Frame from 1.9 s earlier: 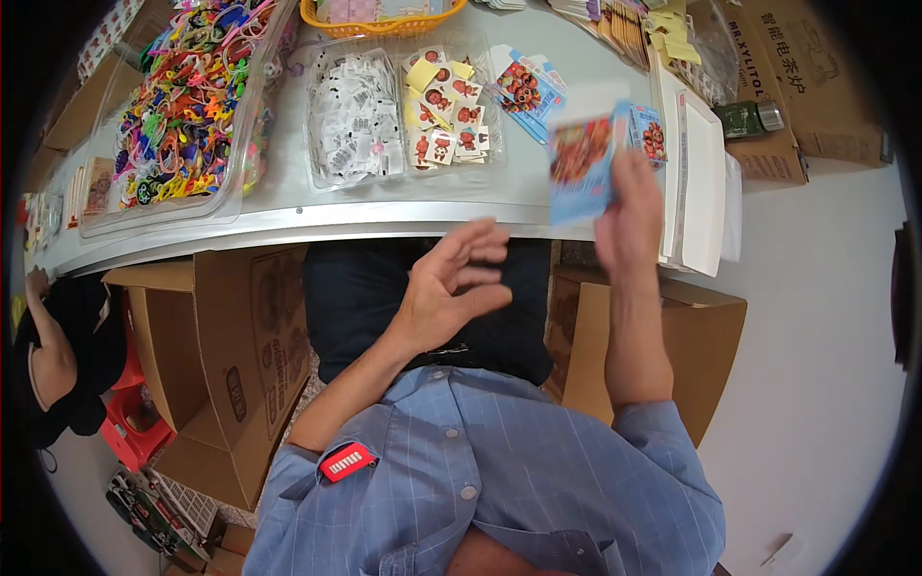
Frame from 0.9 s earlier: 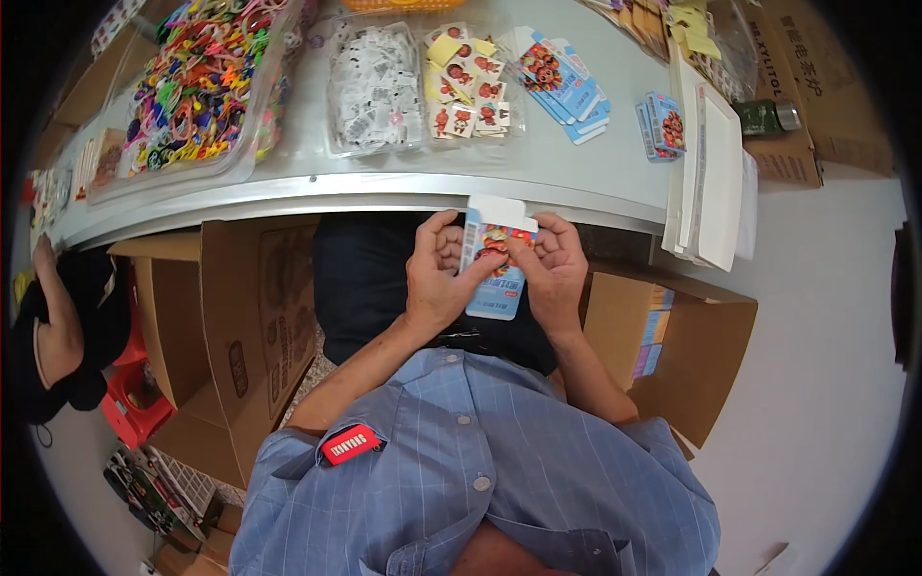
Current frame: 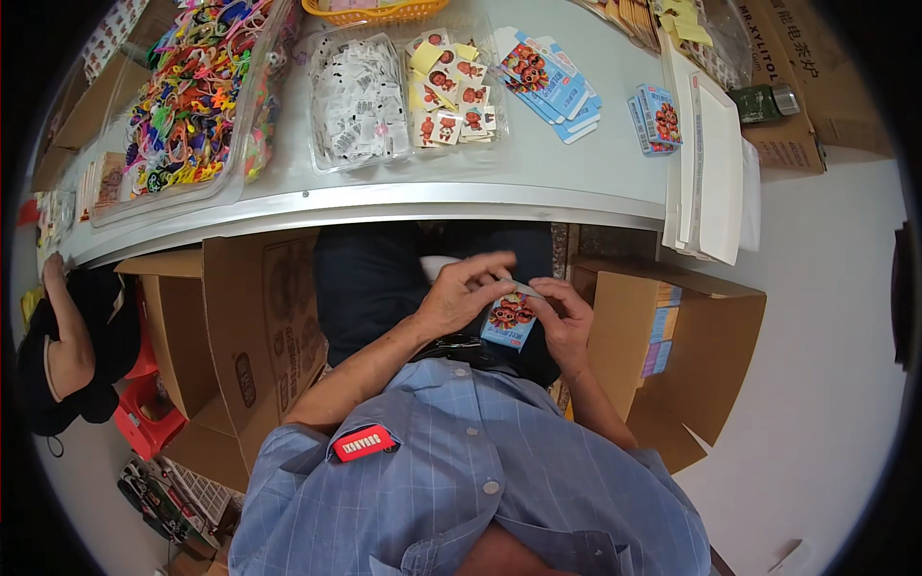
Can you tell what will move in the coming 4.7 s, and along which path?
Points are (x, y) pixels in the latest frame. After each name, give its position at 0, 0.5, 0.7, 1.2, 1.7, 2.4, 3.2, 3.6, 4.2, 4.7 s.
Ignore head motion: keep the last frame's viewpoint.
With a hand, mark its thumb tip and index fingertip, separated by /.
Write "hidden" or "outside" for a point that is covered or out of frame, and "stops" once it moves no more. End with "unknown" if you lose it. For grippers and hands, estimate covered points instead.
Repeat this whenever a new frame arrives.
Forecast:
small blue printed carton: (510, 315) (512, 321) (512, 320) (513, 317) (401, 267) (351, 229) (404, 231) (398, 243) stops
left hand: (509, 288)/(513, 281) (516, 294)/(524, 289) (513, 296)/(522, 287) (508, 309)/(516, 297) (421, 277)/(431, 254) (366, 239)/(352, 213) (417, 257)/(400, 220) (410, 267)/(396, 237) stops
right hand: (537, 295)/(537, 289) (537, 296)/(532, 291) (537, 301)/(531, 295) (530, 320)/(532, 299) (481, 271)/(449, 260) outside (428, 179)/(421, 154) (401, 118)/(385, 90) (413, 108)/(405, 100) (416, 109)/(410, 103)

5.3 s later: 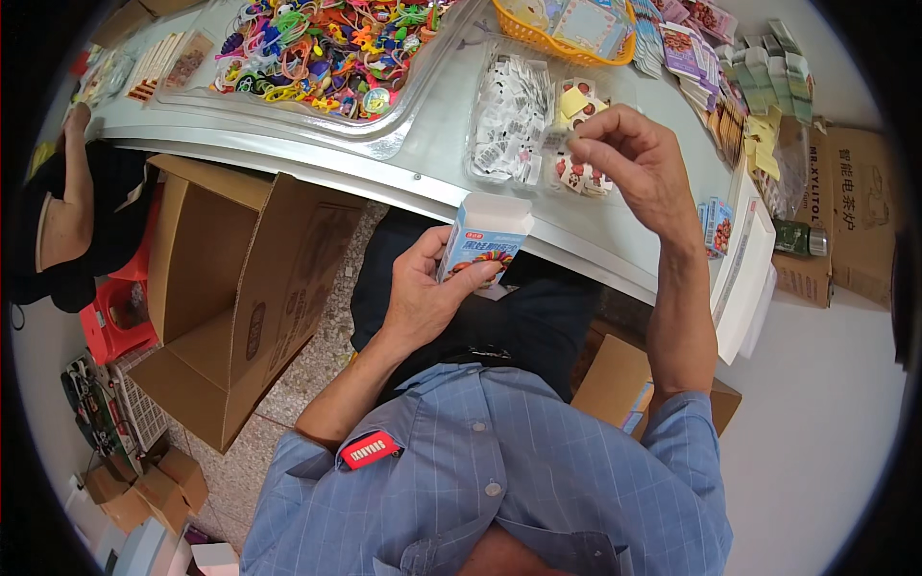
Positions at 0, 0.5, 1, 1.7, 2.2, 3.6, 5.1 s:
small blue printed carton: (486, 242) (498, 260) (505, 258) (499, 256) (497, 254) (431, 248) (423, 240)
cartoon sticker with yellow backing: hidden hidden hidden (606, 140) (621, 122) hidden hidden
left hand: (491, 266)/(482, 237) (512, 284)/(502, 251) (510, 287)/(500, 251) (505, 284)/(496, 249) (502, 284)/(494, 250) (442, 271)/(430, 246) (433, 269)/(421, 239)
right hand: (579, 150)/(578, 146) (546, 258)/(540, 244) (609, 148)/(608, 137) (612, 147)/(605, 132) (635, 141)/(631, 132) (392, 98)/(389, 90) (452, 111)/(458, 109)

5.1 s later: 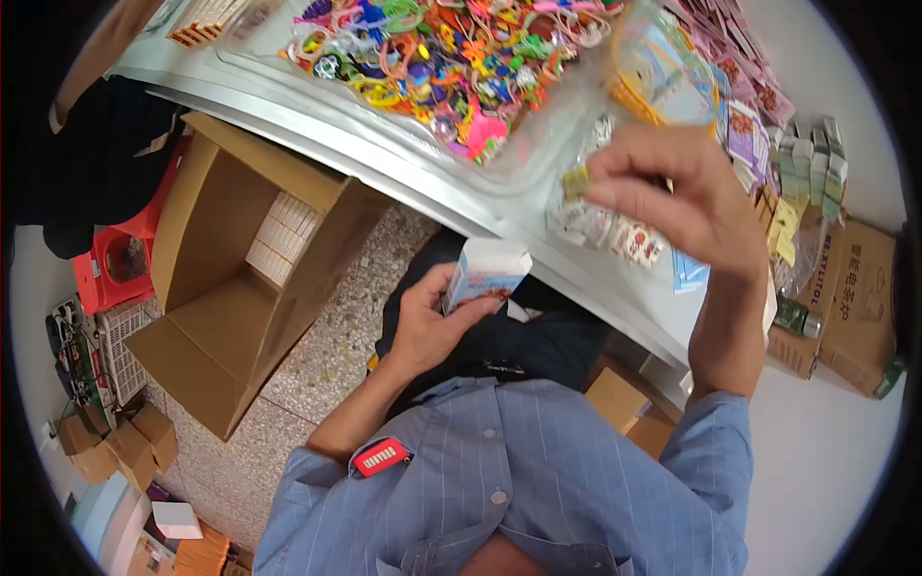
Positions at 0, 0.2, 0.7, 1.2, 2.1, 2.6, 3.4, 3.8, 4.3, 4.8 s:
small blue printed carton: (486, 274) (509, 294) (522, 317) (523, 322) (478, 332) (469, 336) (469, 338) (481, 323) (753, 306) (743, 302)
small blue printed carton: (689, 268) (689, 268) (689, 268) (689, 268) (689, 268) (689, 268) (689, 268) (689, 268) (689, 268) (705, 247)
small yellow trinket: (576, 183) (555, 291) hidden hidden hidden hidden hidden hidden hidden hidden
left hand: (491, 305)/(483, 272) (510, 321)/(504, 288) (520, 345)/(519, 312) (518, 349)/(519, 320) (462, 325)/(468, 315) (455, 332)/(460, 316) (456, 342)/(461, 327) (453, 320)/(455, 308) (556, 338)/(562, 316) (551, 349)/(555, 337)
right hand: (592, 198)/(593, 193) (576, 302)/(572, 291) (570, 303)/(563, 290) (591, 312)/(594, 289) (501, 323)/(489, 310) (492, 327)/(481, 318) (487, 337)/(483, 320) (480, 360)/(515, 303) (733, 308)/(757, 305) (681, 242)/(712, 222)

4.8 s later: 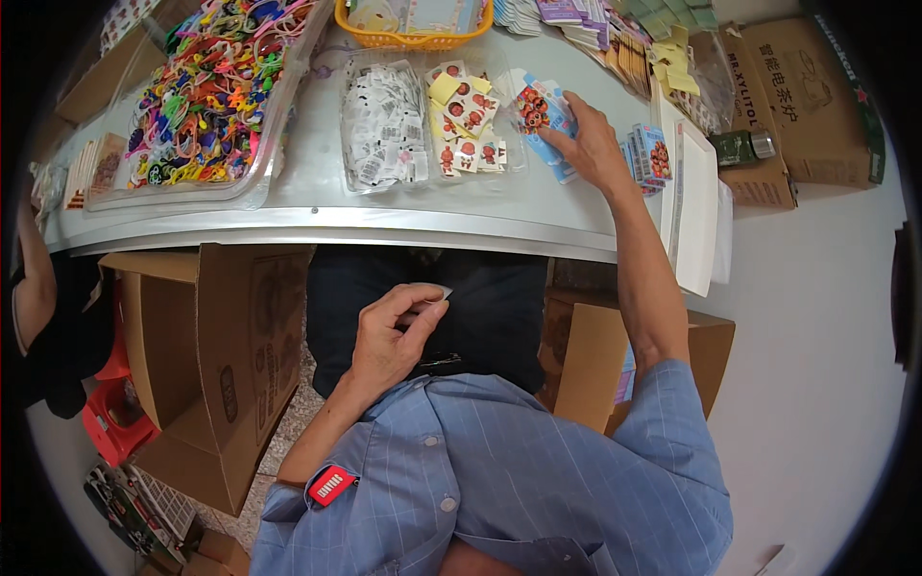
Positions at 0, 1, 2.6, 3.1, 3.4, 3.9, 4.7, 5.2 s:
small blue printed carton: (540, 114) (393, 309) (379, 341) (381, 343) (378, 346) (323, 305) (355, 263) (372, 254)
pastel blue bordered card: (437, 9) (437, 9) (437, 9) (437, 9) (437, 9) (437, 9) (441, 15) (395, 162)
left hand: (438, 307)/(438, 294) (411, 388)/(432, 303) (356, 322)/(356, 313) (359, 328)/(360, 316) (352, 335)/(352, 322) (334, 310)/(328, 285) (360, 269)/(355, 258) (376, 270)/(365, 244)
right hand: (543, 133)/(569, 95) (424, 335)/(409, 289) (382, 320)/(376, 314) (383, 320)/(375, 314) (386, 336)/(376, 327) (401, 105)/(397, 69) (448, 8)/outside (430, 149)/(428, 117)

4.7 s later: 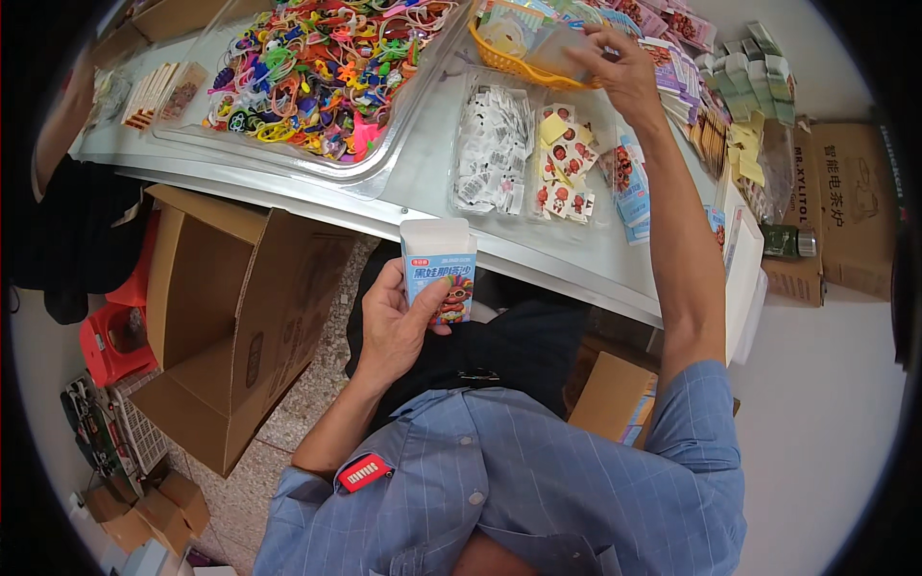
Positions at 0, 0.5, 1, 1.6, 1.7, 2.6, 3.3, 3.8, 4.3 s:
small blue printed carton: (439, 274) (460, 269) (473, 278) (469, 277) (466, 277) (490, 271) stops
pastel blue bordered card: (565, 55) (514, 195) (482, 261) hidden hidden hidden hidden hidden hidden
cartoon stickers with yellow backing: hidden hidden (582, 163) (576, 154) (589, 155) (506, 238) (510, 238) (500, 242) (492, 229)
left hand: (443, 280)/(436, 267) (459, 285)/(450, 257) (471, 302)/(467, 268) (467, 298)/(461, 267) (463, 297)/(457, 267) (487, 288)/(484, 257) (493, 280)/(490, 255) stops
right hand: (575, 51)/(581, 41) (552, 196)/(558, 166) (519, 272)/(505, 233) (584, 168)/(584, 160) (595, 164)/(593, 157) (519, 237)/(518, 229) (555, 197)/(559, 184) (525, 248)/(519, 215) (520, 228)/(525, 220)

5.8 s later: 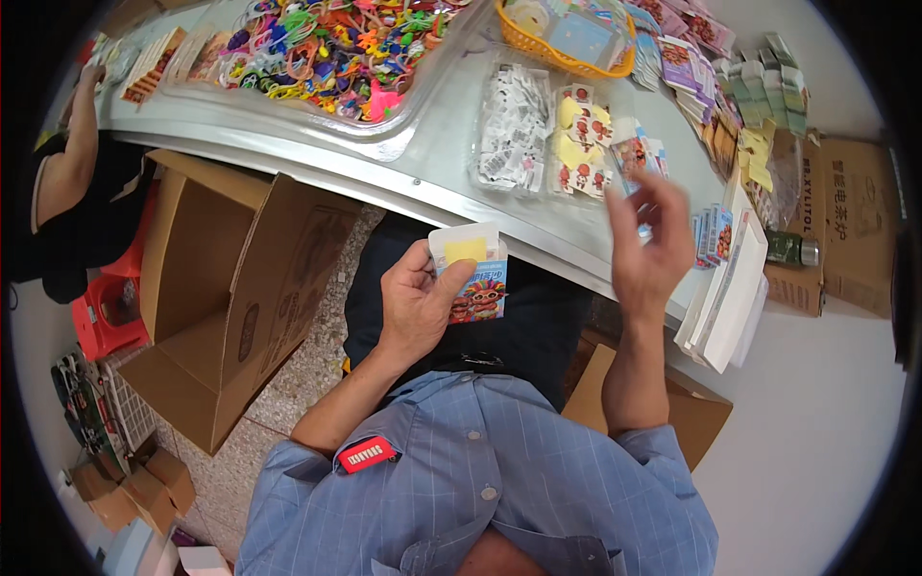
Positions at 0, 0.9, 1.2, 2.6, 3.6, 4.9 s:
small blue printed carton: (471, 275) (416, 236) (401, 241) (388, 191) (531, 254) (488, 286)
peach hair tie with charms: hidden hidden hidden outside hidden (524, 276)
left hand: (468, 265)/(468, 242) (419, 262)/(412, 231) (409, 266)/(403, 239) (399, 228)/(386, 193) (536, 288)/(531, 253) (484, 311)/(482, 277)
right hand: (597, 203)/(624, 171) (398, 65)/(409, 53) (404, 74)/(406, 67) outside (570, 294)/(563, 260) (519, 286)/(536, 253)

